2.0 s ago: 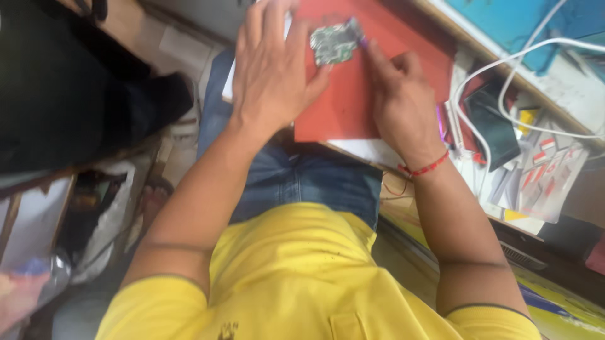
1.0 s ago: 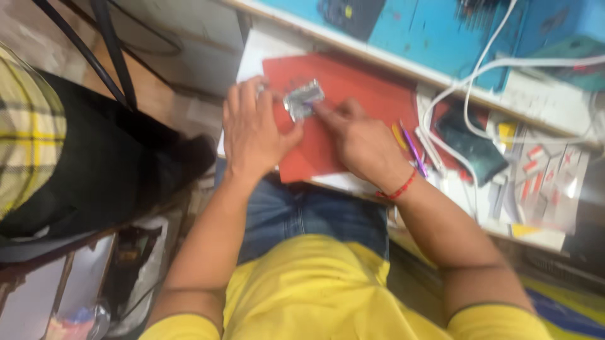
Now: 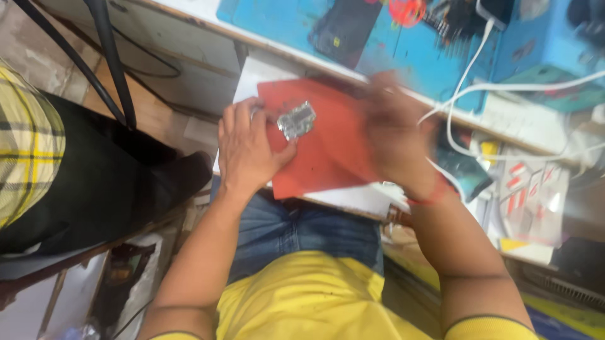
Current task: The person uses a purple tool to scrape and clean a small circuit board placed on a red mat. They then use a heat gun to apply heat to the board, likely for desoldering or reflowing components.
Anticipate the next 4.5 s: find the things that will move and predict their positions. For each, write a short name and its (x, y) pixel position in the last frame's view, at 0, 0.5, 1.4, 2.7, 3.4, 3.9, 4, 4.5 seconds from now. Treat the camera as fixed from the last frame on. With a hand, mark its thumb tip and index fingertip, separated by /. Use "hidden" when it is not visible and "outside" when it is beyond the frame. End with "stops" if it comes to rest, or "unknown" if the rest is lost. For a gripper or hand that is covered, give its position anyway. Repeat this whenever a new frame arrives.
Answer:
purple toothbrush: (463, 124) (305, 126) (297, 126) (290, 127) (310, 98) (294, 126) (297, 121) (296, 107)
right hand: (362, 124)/(338, 96) (332, 144)/(306, 117) (326, 149)/(302, 121) (321, 142)/(300, 120) (331, 135)/(310, 112) (326, 144)/(296, 125) (326, 137)/(300, 118) (320, 131)/(303, 108)

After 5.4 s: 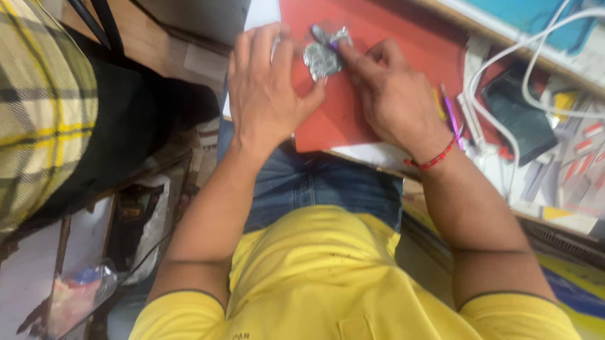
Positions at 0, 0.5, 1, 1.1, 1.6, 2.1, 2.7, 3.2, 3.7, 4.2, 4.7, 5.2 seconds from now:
small green circuit board: (326, 55) (327, 53) (332, 51) (334, 45) (331, 44) (330, 48) (332, 43) (328, 51) (328, 55) (333, 45) (331, 38) (335, 44)
purple toothbrush: (335, 44) (357, 45) (358, 22) (331, 51) (323, 66) (325, 68) (340, 53) (344, 38) (346, 66) (329, 65) (323, 59) (328, 69)
right hand: (357, 81)/(339, 49) (376, 93)/(350, 56) (384, 77)/(356, 38) (381, 79)/(351, 44) (379, 85)/(348, 49) (377, 86)/(345, 49) (379, 82)/(353, 46) (384, 93)/(359, 47) (373, 91)/(349, 53) (355, 90)/(335, 54) (353, 87)/(335, 55) (359, 86)/(340, 54)

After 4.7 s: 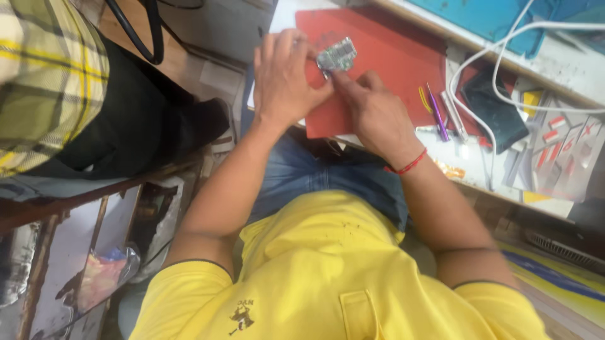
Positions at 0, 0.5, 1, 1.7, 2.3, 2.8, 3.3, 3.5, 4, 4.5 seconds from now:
small green circuit board: (336, 57) (339, 62) (334, 69) (326, 64) (321, 72) (321, 67) (328, 64) (324, 66) (326, 62) (325, 58)
purple toothbrush: (329, 72) (333, 80) (333, 80) (332, 76) (328, 74) (332, 70) (325, 77) (322, 81) (334, 70) (344, 60)
left hand: (326, 85)/(310, 60) (326, 84)/(311, 62) (322, 95)/(308, 73) (316, 94)/(301, 66) (314, 94)/(303, 67) (311, 93)/(299, 66) (317, 87)/(301, 66) (313, 87)/(299, 63) (315, 90)/(302, 62) (312, 86)/(299, 59)
right hand: (353, 95)/(338, 69) (358, 94)/(343, 68) (362, 102)/(343, 72) (361, 109)/(344, 75) (346, 99)/(330, 77) (352, 100)/(332, 74) (354, 86)/(333, 58) (344, 90)/(326, 64) (361, 100)/(341, 71) (365, 95)/(346, 64)

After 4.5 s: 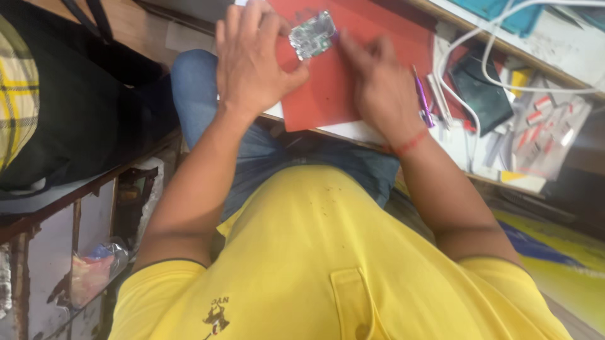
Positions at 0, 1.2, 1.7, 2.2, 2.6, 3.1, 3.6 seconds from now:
small green circuit board: (313, 35) (321, 32) (316, 40) (310, 44) (307, 48) (311, 46) hidden
purple toothbrush: (335, 36) (324, 46) (318, 57) (312, 60) (329, 31) (328, 47) hidden
right hand: (359, 75)/(337, 41) (355, 72)/(334, 39) (346, 77)/(322, 40) (348, 85)/(325, 55) (349, 81)/(329, 50) (352, 85)/(330, 51) (352, 78)/(330, 42)

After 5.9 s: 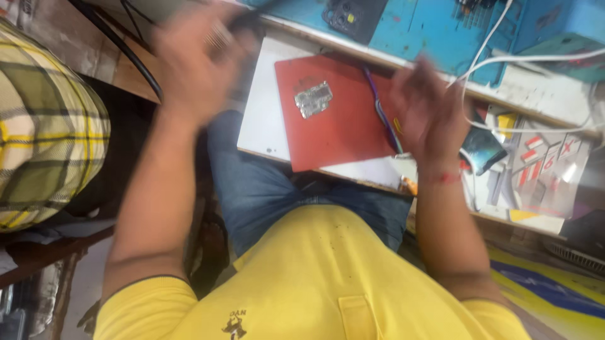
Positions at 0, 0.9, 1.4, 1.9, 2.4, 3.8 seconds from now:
small green circuit board: (313, 99) (313, 99) (313, 99) (298, 83) (299, 77) (288, 74)
black heat gun with hose: (241, 21) (272, 77) (242, 72) (242, 78) (245, 82) (243, 94)
left hand: (269, 58)/(250, 27) (246, 57)/(247, 71) (259, 62)/(249, 66) (265, 65)/(260, 66) (270, 73)/(265, 67) (264, 85)/(261, 76)
right hand: (406, 68)/(425, 29) (381, 64)/(344, 53) (341, 69)/(334, 59) (322, 78)/(317, 55) (327, 81)/(319, 53) (328, 82)/(323, 56)

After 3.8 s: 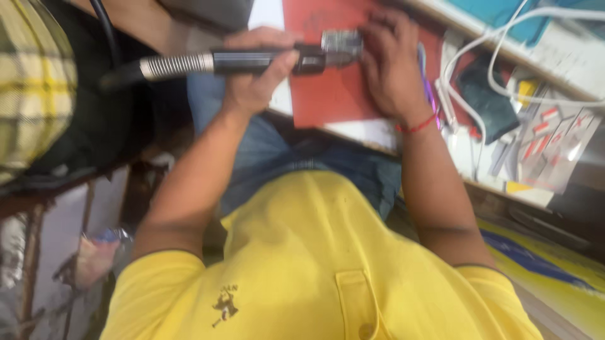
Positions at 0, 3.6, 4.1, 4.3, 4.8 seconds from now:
small green circuit board: (341, 45) hidden (356, 35) (365, 29) (368, 20)
black heat gun with hose: (268, 61) (259, 57) (261, 51) (265, 54) (268, 57)

